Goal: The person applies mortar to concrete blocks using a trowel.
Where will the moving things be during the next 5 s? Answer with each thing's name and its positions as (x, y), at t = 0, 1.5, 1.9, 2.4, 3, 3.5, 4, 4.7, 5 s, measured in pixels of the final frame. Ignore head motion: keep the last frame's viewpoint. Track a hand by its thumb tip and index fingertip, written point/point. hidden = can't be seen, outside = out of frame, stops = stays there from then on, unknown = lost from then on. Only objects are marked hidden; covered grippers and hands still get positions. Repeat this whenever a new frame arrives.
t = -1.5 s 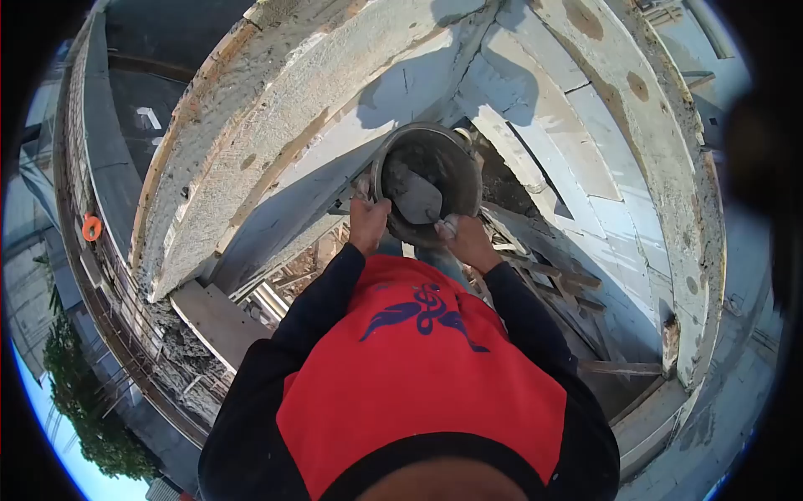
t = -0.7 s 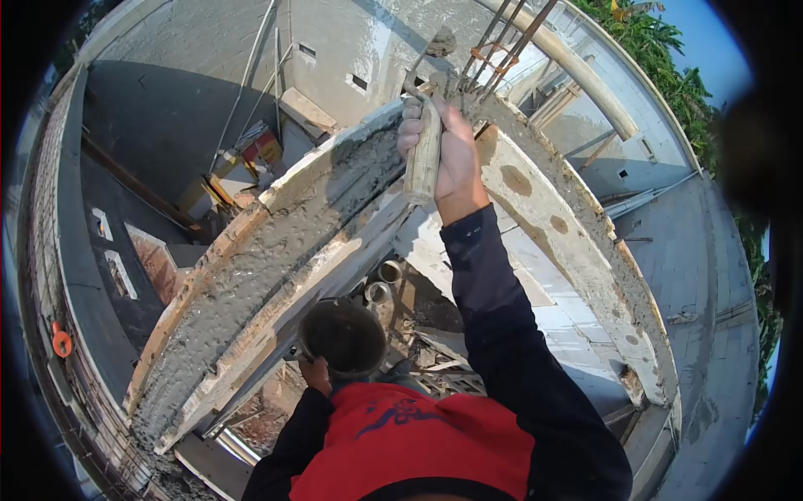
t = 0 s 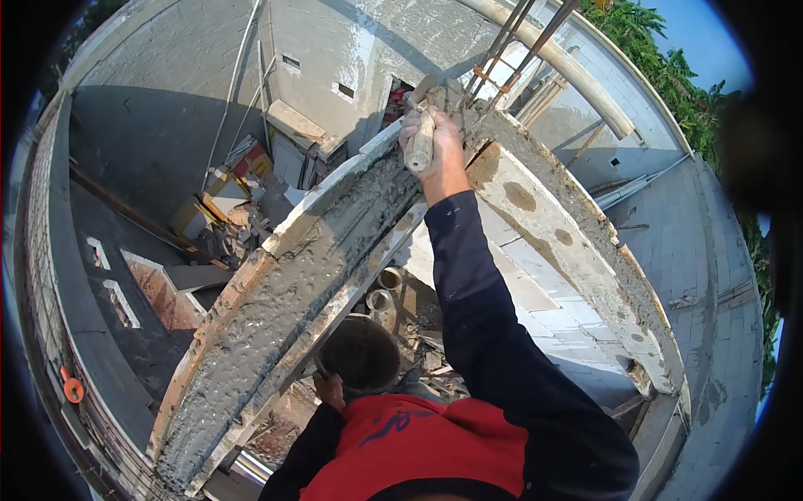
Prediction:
wooden-handled trowel: (423, 115) (446, 131) (500, 201) (505, 125) (510, 117) (551, 138) (532, 108) (527, 117) (524, 108)
right hand: (432, 105)/(421, 107) (463, 112)/(447, 112) (525, 255)/(523, 247) (530, 159)/(533, 140) (544, 152)/(542, 127) (577, 174)/(577, 161) (546, 142)/(555, 132) (551, 137)/(558, 126) (544, 136)/(546, 129)

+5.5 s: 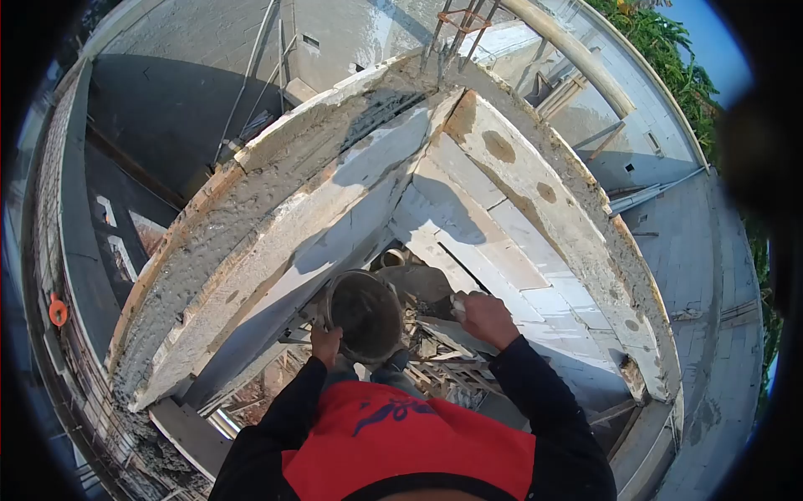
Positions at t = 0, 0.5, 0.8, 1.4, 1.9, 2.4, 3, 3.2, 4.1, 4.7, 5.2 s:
black mortar bucket: (363, 316) (413, 336) (404, 328) (371, 299) (391, 320) (422, 346) (410, 344) (385, 321) (328, 330) (332, 342) (317, 354)
wooden-handled trowel: (433, 293) (413, 349) (410, 356) (392, 117) (406, 278) (428, 332) (396, 354) (405, 339) (333, 126) (298, 171) (360, 111)
left hand: (339, 334)/(336, 328) (394, 347)/(388, 323) (368, 348)/(363, 326) (343, 324)/(335, 307) (369, 350)/(358, 323) (401, 380)/(392, 351) (378, 379)/(368, 340) (349, 355)/(338, 322) (311, 358)/(299, 359) (318, 374)/(305, 371) (321, 389)/(309, 384)
right hand: (460, 310)/(463, 301) (427, 364)/(433, 356) (427, 370)/(432, 365) (439, 169)/(439, 145) (428, 304)/(427, 297) (447, 341)/(450, 332) (416, 367)/(422, 364) (432, 352)/(443, 352) (384, 139)/(377, 115) (348, 172)/(335, 147) (404, 119)/(397, 95)

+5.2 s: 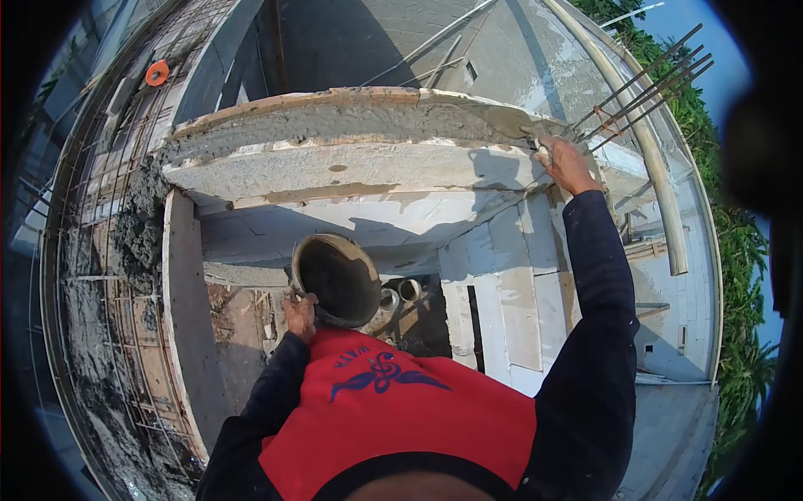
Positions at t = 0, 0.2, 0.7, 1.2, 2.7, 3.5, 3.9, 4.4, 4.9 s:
black mortar bucket: (336, 281) (339, 282) (366, 280) (448, 283) (466, 243) (437, 250) (441, 265) (439, 256) (445, 266)
wooden-handled trowel: (518, 128) (507, 125) (484, 121) (444, 296) (520, 250) (546, 144) (554, 145) (565, 142) (543, 137)
left hand: (314, 310)/(308, 298) (314, 309)/(306, 297) (338, 295)/(331, 279) (414, 289)/(422, 262) (420, 245)/(415, 236) (401, 248)/(404, 236) (407, 257)/(412, 246) (410, 249)/(413, 243) (419, 255)/(422, 249)
right hand: (541, 151)/(545, 135) (523, 153)/(528, 137) (510, 168)/(518, 145) (452, 316)/(456, 313) (547, 277)/(544, 294) (557, 189)/(564, 176) (567, 178)/(575, 169) (566, 179)/(577, 168) (553, 168)/(566, 163)

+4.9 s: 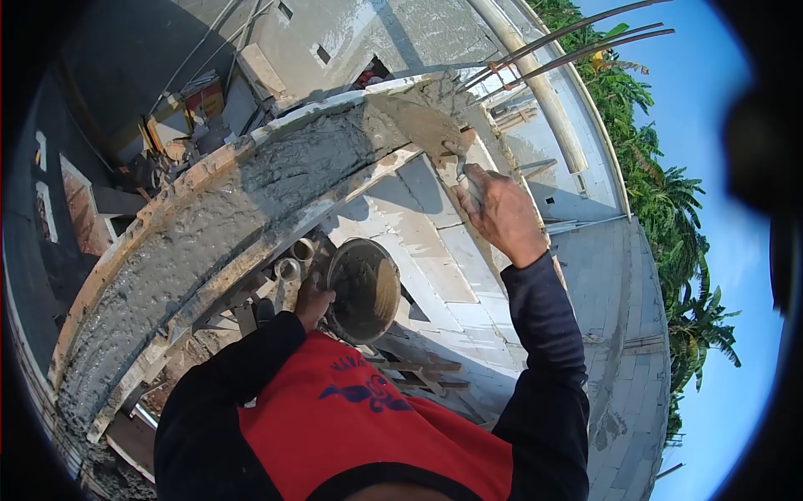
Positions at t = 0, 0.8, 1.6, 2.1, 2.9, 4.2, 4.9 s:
black mortar bucket: (361, 291) (348, 281) (338, 285) (335, 286) (370, 279) (349, 277) (359, 294)
wooden-handled trowel: (443, 142) (463, 129) (463, 135) (483, 128) (405, 283) (502, 223) (489, 142)
left hand: (332, 295)/(329, 283) (321, 286)/(314, 270) (308, 296)/(303, 281) (306, 300)/(297, 280) (339, 288)/(340, 270) (313, 299)/(310, 287) (323, 302)/(320, 289)
right hand: (468, 187)/(479, 170) (481, 176)/(487, 152) (482, 181)/(488, 161) (504, 171)/(510, 158) (425, 309)/(432, 300) (508, 250)/(481, 247) (516, 179)/(513, 164)

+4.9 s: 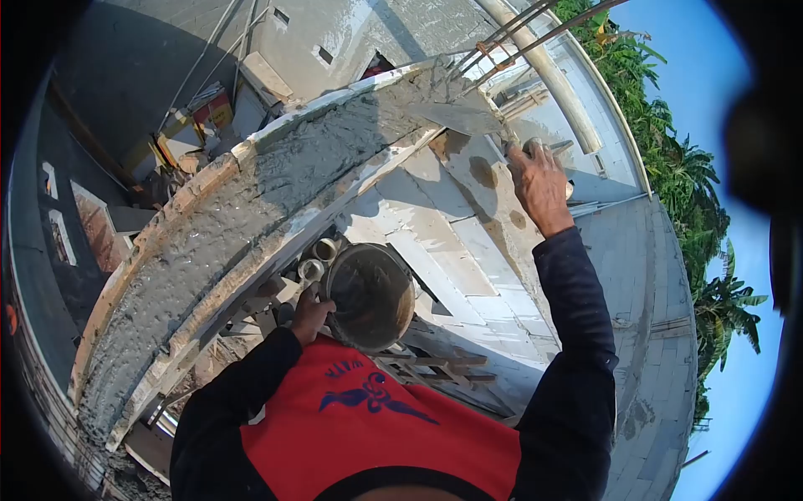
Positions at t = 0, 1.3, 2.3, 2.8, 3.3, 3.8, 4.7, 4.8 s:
black mortar bucket: (368, 297) (362, 292) (384, 314) (375, 319) (354, 324) (363, 339) (456, 342) (473, 333)
wooden-handled trowel: (487, 128) (477, 131) (399, 182) (393, 199) (415, 211) (379, 356) (470, 327) (478, 324)
left hand: (331, 307)/(329, 294) (327, 304)/(323, 290) (350, 322)/(347, 312) (345, 331)/(340, 321) (324, 346)/(318, 340) (334, 365)/(326, 359) (426, 362)/(431, 345) (436, 361)/(442, 347)
right hand: (519, 166)/(515, 149) (493, 175)/(501, 161) (407, 248)/(417, 219) (397, 265)/(404, 245) (417, 265)/(425, 245) (412, 371)/(408, 353) (467, 352)/(468, 350) (464, 357)/(464, 356)

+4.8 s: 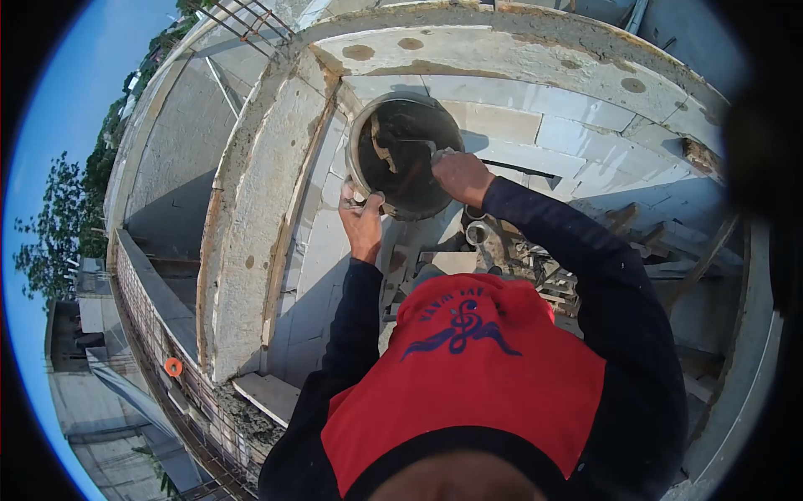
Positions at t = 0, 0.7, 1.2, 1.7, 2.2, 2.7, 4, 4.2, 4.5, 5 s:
black mortar bucket: (406, 155) (412, 132) (408, 157) (360, 148) (346, 187) (345, 195) (351, 191) (343, 193) (348, 189) (353, 180)
wooden-handled trowel: (419, 145) (431, 126) (416, 184) (365, 125) outside (360, 24) (345, 176) (365, 200) (356, 172) (371, 171)
left hand: (381, 203)/(374, 187) (380, 169)/(372, 153) (364, 191)/(360, 178) (340, 188)/(332, 189) (329, 222)/(323, 219) (330, 227)/(324, 225) (331, 228)/(324, 220) (322, 228)/(314, 217) (328, 234)/(317, 219) (335, 226)/(323, 212)
right hand: (445, 186)/(448, 185) (449, 146)/(456, 145) (425, 191)/(430, 208) (391, 118)/(386, 141) (349, 23)/(362, 10) (382, 37)/(396, 26) (379, 186)/(377, 178) (392, 207)/(389, 196) (394, 201)/(393, 189) (404, 201)/(405, 188)

